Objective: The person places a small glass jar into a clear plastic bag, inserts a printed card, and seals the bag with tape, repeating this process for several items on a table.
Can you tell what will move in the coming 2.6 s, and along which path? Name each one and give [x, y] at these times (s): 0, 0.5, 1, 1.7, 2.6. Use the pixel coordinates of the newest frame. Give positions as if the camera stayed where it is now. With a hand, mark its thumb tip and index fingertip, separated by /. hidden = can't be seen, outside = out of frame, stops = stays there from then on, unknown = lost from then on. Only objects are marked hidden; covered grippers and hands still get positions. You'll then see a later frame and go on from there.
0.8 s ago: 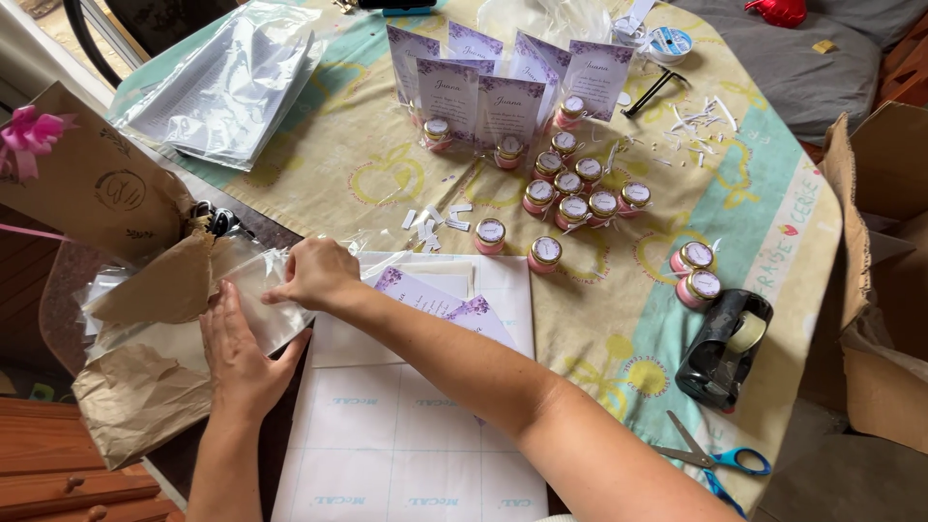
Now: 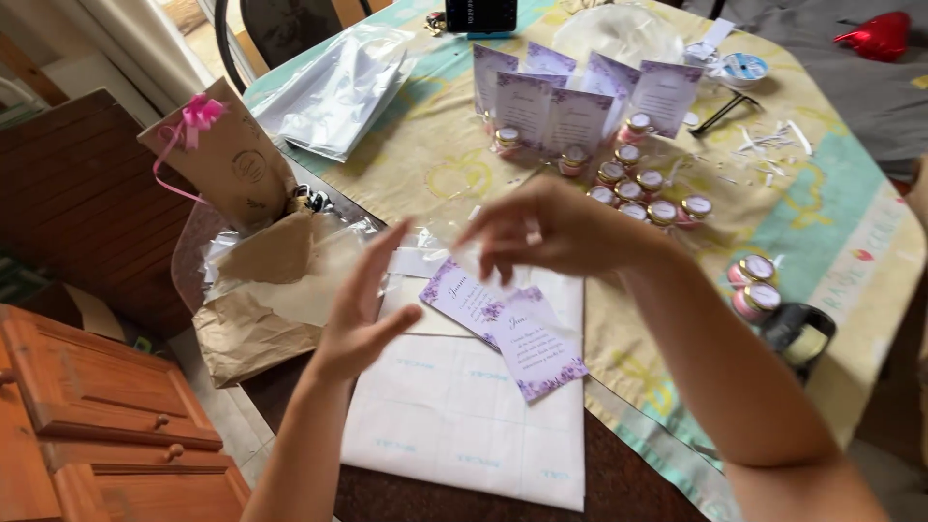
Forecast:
small clear plastic bag: [442, 258] [547, 375] [579, 392] [566, 317] [549, 333]
blue-handled scissors: [751, 471] [751, 471] [751, 471] [751, 471] [645, 291]
left hand: [430, 312]/[405, 223] [536, 339]/[528, 324] [575, 376]/[579, 362] [530, 322]/[540, 319] [517, 339]/[538, 347]
right hand: [485, 258]/[461, 250] [578, 367]/[579, 336] [579, 366]/[585, 367] outside/[793, 455] [700, 292]/[662, 255]

